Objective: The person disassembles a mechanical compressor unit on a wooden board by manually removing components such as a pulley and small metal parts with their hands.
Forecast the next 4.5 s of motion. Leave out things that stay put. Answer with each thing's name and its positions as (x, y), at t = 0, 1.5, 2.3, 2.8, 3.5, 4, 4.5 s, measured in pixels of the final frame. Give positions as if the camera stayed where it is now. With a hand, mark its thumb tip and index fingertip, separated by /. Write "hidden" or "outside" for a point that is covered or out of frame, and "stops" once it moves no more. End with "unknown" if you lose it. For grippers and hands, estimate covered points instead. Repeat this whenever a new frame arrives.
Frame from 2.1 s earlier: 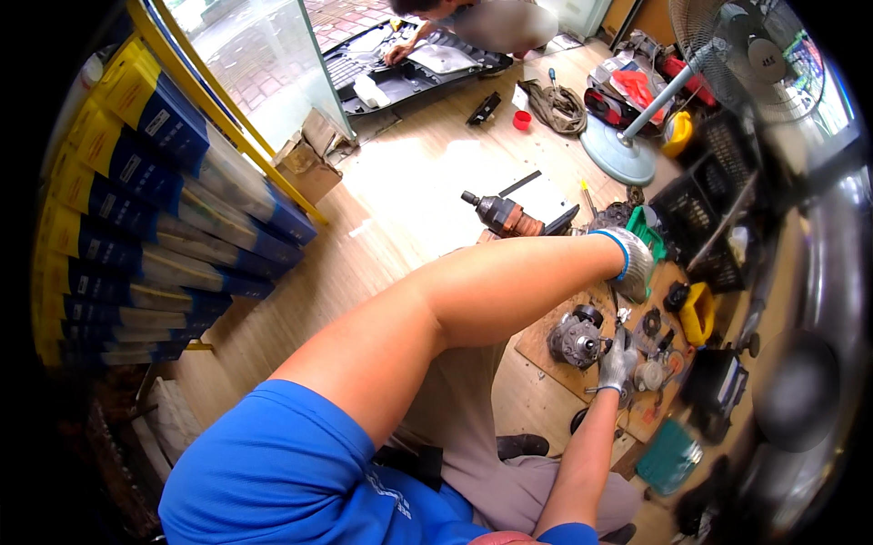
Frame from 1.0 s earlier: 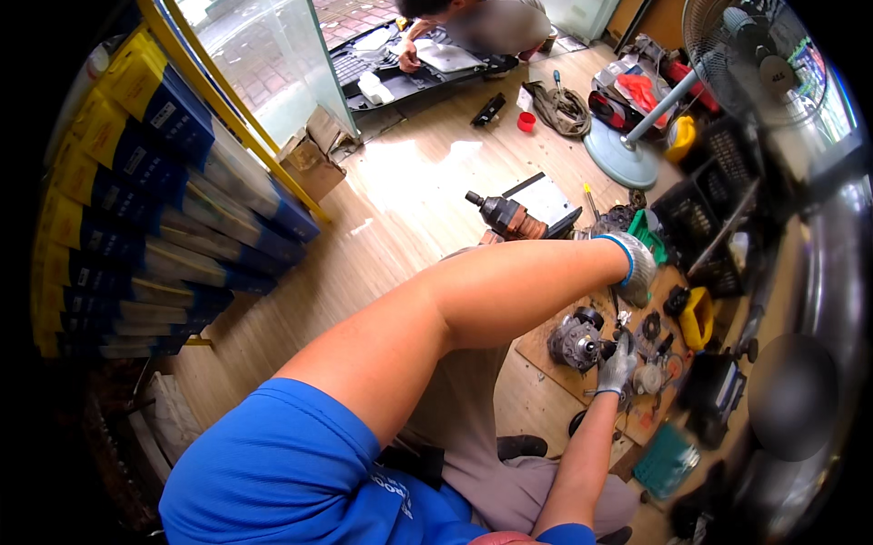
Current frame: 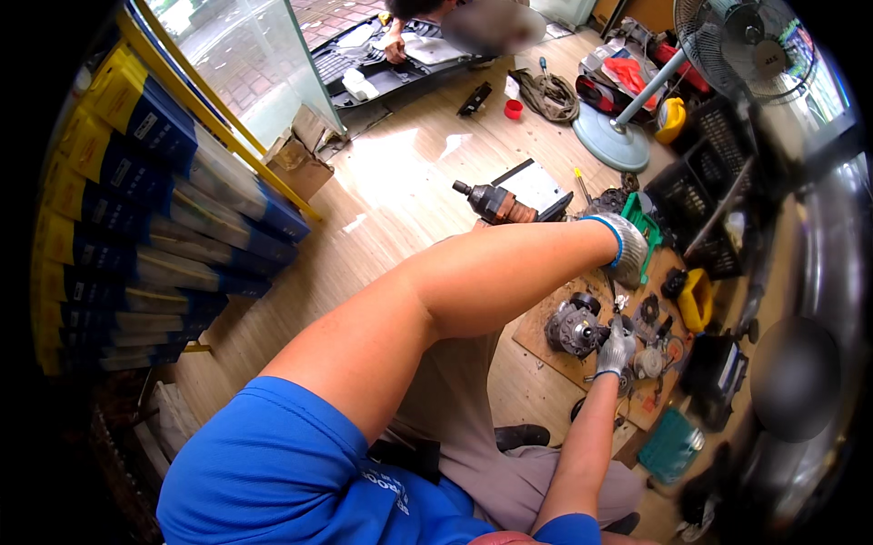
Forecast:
left hand: (634, 284)/(621, 268) (622, 271)/(613, 263) (628, 272)/(610, 254) (622, 267)/(607, 248) (625, 271)/(611, 248) stops
right hand: (617, 318)/(622, 314) (637, 323)/(634, 322) (595, 320)/(596, 324) (595, 325)/(594, 325) (610, 328)/(611, 328) (618, 323)/(619, 325) (630, 336)/(629, 336)

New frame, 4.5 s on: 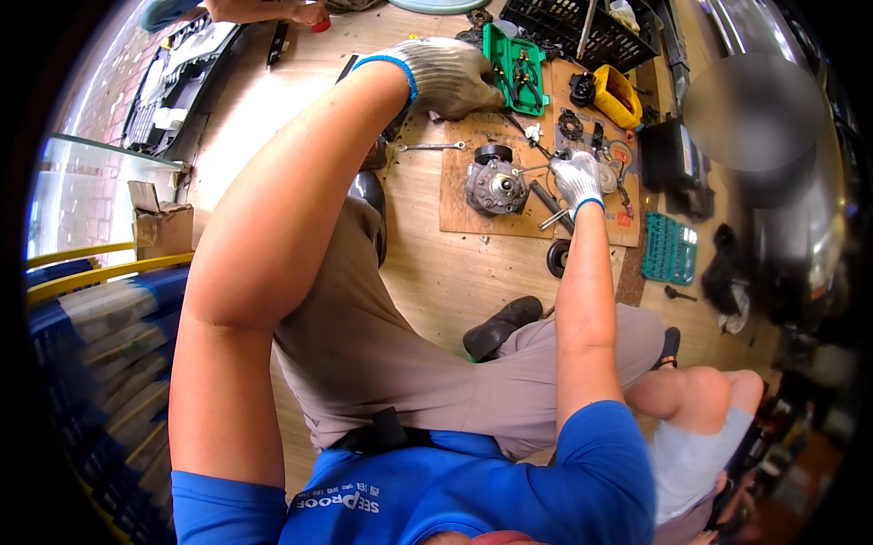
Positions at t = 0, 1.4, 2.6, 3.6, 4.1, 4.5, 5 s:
long silver bolt: (537, 168) (542, 216) (547, 208) (547, 208) hidden hidden hidden
long silver bolt: (552, 219) (552, 219) (572, 213) (545, 170) hidden hidden hidden
left hand: (501, 98)/(465, 88) (497, 103)/(471, 92) (515, 107)/(491, 93) (510, 96)/(467, 92) (501, 94)/(471, 88) (491, 90)/(465, 84) (497, 100)/(466, 95)
right hand: (561, 164)/(560, 165) (536, 231)/(535, 230) (567, 211)/(568, 214) (567, 156)/(568, 148) (514, 154)/(515, 143) (503, 156)/(503, 142) (505, 146)/(501, 140)

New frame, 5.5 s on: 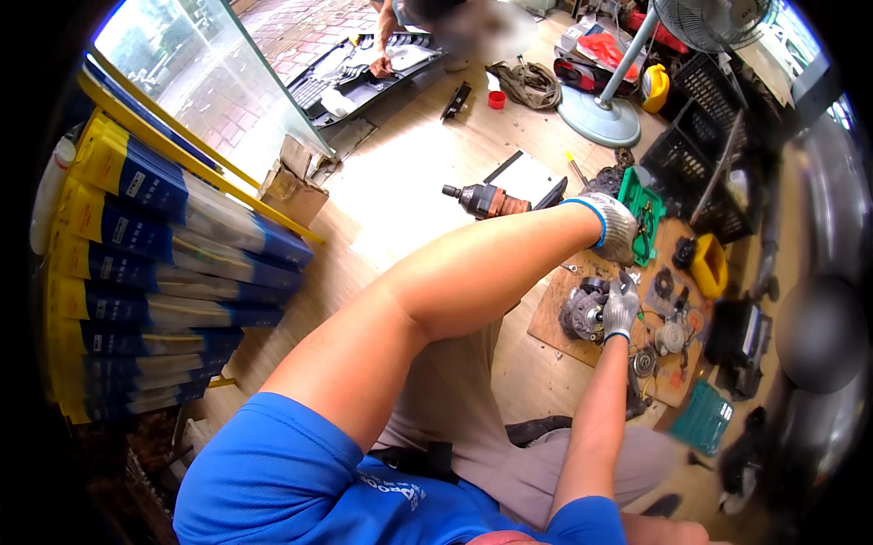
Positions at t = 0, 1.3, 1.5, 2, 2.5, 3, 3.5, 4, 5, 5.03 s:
right hand: (615, 279)/(616, 273) (599, 282)/(599, 280) (621, 280)/(613, 278) (609, 288)/(611, 277) (601, 286)/(604, 282) (607, 289)/(608, 279) (621, 281)/(614, 278) (595, 290)/(598, 285) (607, 283)/(607, 278) (611, 283)/(609, 278)

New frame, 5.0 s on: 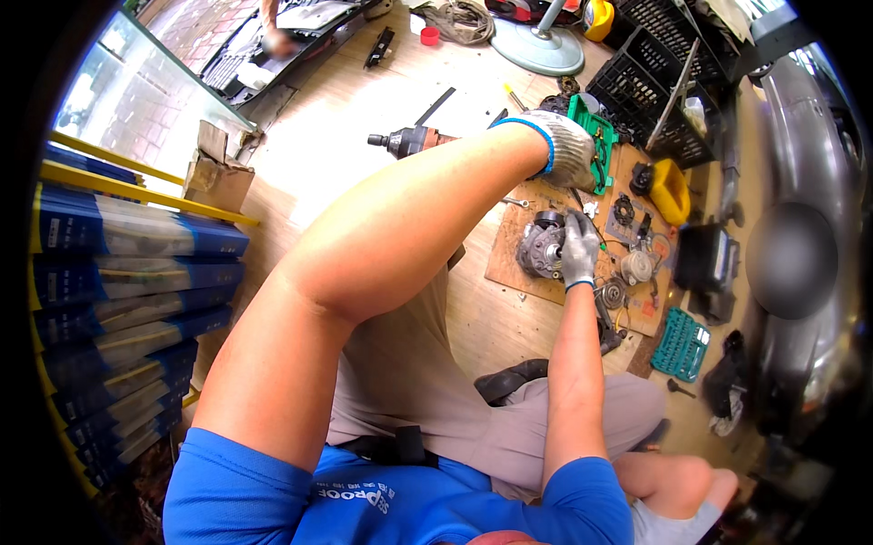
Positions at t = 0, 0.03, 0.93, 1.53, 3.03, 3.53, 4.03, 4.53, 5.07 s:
left hand: (592, 185)/(570, 170) (591, 185)/(569, 170) (590, 184)/(570, 170) (589, 185)/(566, 170) (591, 182)/(563, 170) (589, 183)/(566, 167) (593, 181)/(567, 166) (596, 182)/(571, 165) (607, 184)/(589, 164)
right hand: (568, 216)/(569, 211) (573, 216)/(570, 211) (582, 216)/(577, 209) (572, 218)/(571, 210) (581, 216)/(577, 209) (572, 221)/(573, 212) (586, 217)/(588, 205) (577, 213)/(583, 210) (568, 231)/(572, 234)

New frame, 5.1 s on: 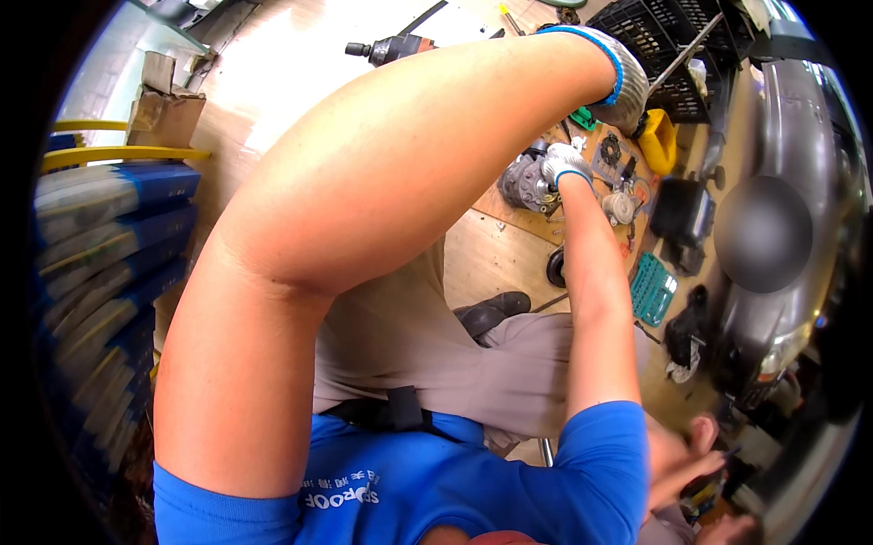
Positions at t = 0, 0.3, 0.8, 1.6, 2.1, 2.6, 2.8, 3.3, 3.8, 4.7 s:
long silver bolt: hidden hidden hidden (604, 185) (569, 222) (566, 218) (557, 212) (557, 212) hidden hidden
left hand: (627, 128)/(606, 102) (621, 122)/(606, 102) (624, 111)/(599, 93) (631, 130)/(593, 102) (613, 135)/(587, 106) (600, 132)/(579, 110) (600, 131)/(578, 107) (606, 129)/(578, 99) (600, 106)/(588, 100) (617, 118)/(593, 97)
right hand: (550, 161)/(552, 163) (546, 157)/(547, 153) (575, 159)/(574, 157) (603, 201)/(600, 205) (548, 225)/(547, 229) (542, 219)/(541, 222) (539, 221)/(535, 221) (590, 196)/(588, 199) (549, 169)/(553, 161) (529, 160)/(530, 162)

